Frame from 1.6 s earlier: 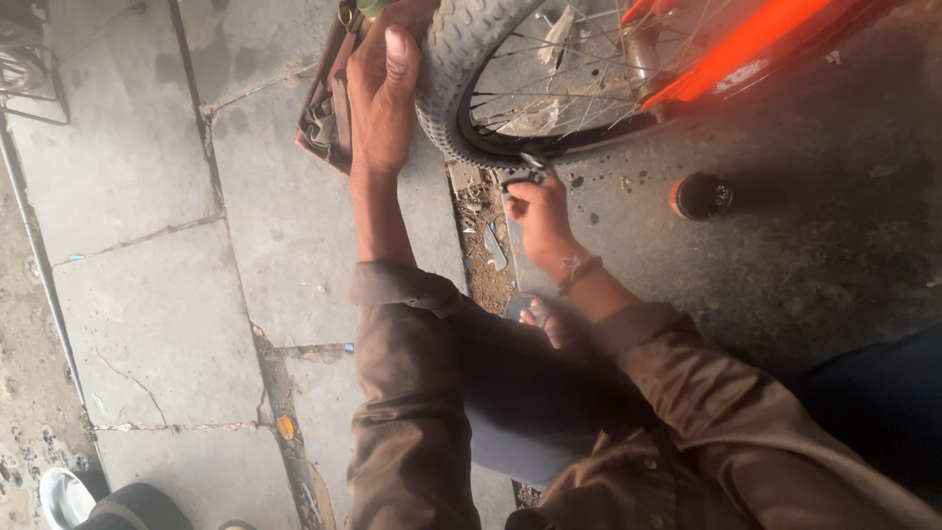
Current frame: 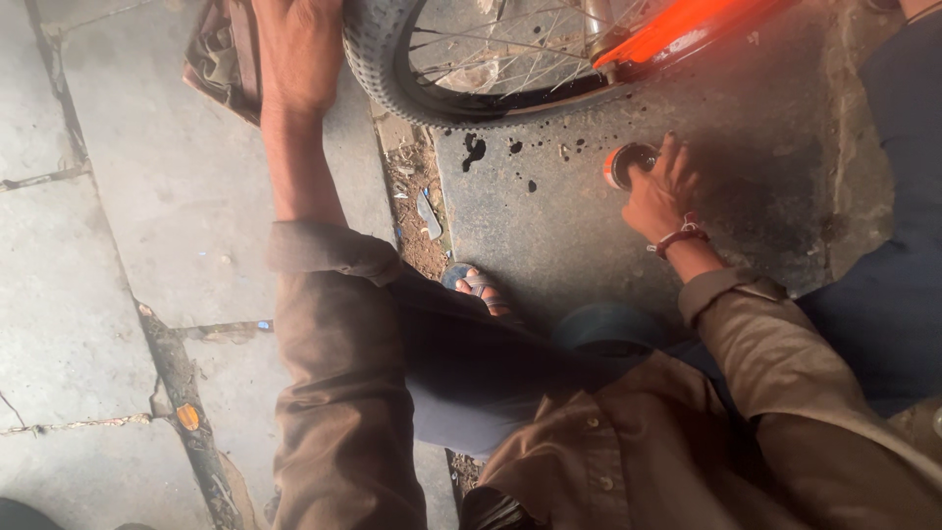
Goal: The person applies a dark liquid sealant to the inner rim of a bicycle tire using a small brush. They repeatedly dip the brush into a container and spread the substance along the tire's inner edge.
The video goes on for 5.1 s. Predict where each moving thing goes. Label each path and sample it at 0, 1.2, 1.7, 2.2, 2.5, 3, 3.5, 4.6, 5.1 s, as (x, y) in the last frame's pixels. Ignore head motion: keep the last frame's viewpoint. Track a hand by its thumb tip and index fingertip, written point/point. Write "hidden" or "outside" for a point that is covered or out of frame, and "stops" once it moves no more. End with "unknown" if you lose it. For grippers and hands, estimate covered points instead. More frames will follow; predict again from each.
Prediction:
bicycle wheel with knobby tire: (478, 52) hidden (488, 34) (497, 18) (494, 22) (495, 27) (494, 29) (495, 28) (498, 20)
right hand: (640, 205)/(631, 174) (618, 181)/(606, 165) (492, 171)/(490, 147) (519, 148)/(539, 126) (478, 170)/(494, 135) (447, 174)/(469, 134) (427, 180)/(473, 137) (468, 167)/(512, 127) (421, 172)/(471, 121)

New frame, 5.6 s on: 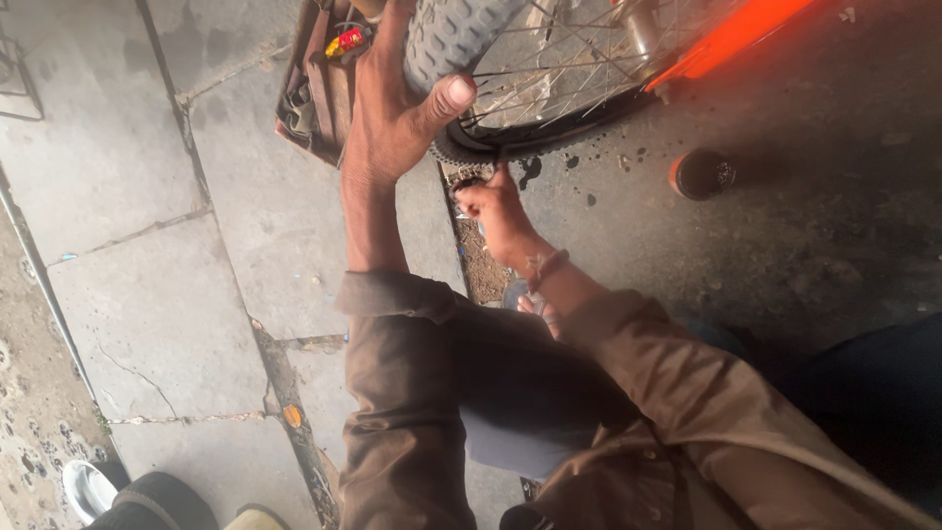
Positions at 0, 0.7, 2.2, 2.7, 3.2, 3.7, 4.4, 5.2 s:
right hand: (465, 194)/(496, 148) (465, 199)/(495, 149) (586, 194)/(594, 126) (578, 182)/(624, 135) (545, 168)/(595, 128) (544, 170)/(596, 129) (534, 174)/(581, 132) (539, 236)/(536, 201)

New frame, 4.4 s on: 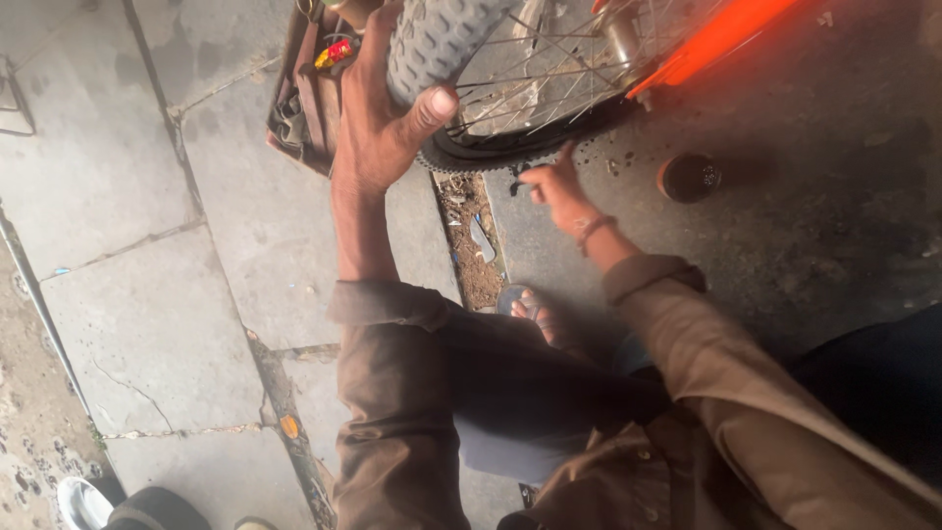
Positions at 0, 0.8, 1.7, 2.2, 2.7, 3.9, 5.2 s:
bicycle wheel with knobby tire: (509, 77) (505, 82) (505, 90) (502, 98) (500, 97) (506, 82) (510, 81)
left hand: (455, 102)/outside (453, 104)/outside (449, 98)/(412, 1) (454, 103)/(420, 12) (455, 100)/(419, 8) (457, 98)/(405, 0) (458, 100)/outside
right hand: (524, 180)/(570, 137) (531, 241)/(527, 207) (680, 221)/(695, 174) (718, 202)/(728, 159) (624, 199)/(616, 175) (503, 204)/(542, 147) (526, 185)/(570, 142)

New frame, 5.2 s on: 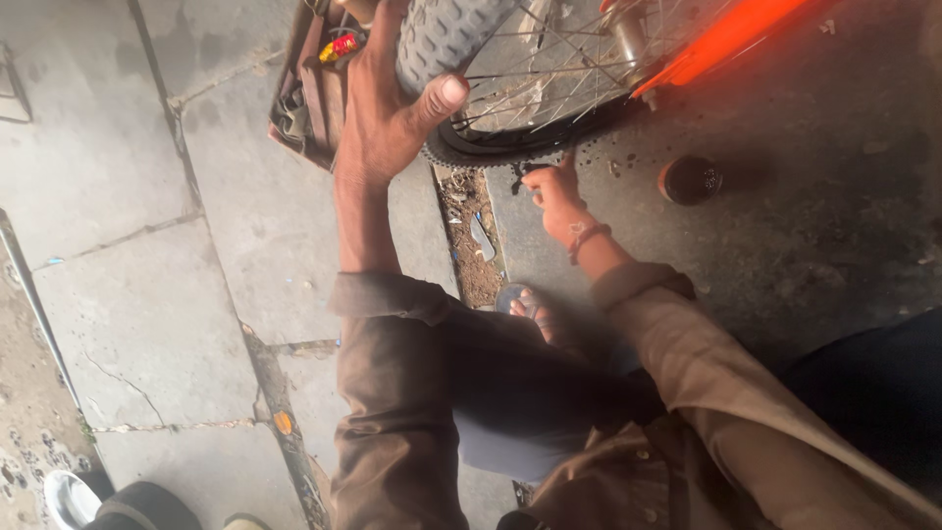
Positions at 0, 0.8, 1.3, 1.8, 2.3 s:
left hand: (467, 93)/outside (465, 92)/outside (447, 89)/outside (413, 77)/outside (412, 78)/outside
right hand: (527, 185)/(572, 143) (486, 177)/(531, 149) (503, 181)/(525, 155) (478, 210)/(471, 149) (554, 158)/(608, 125)

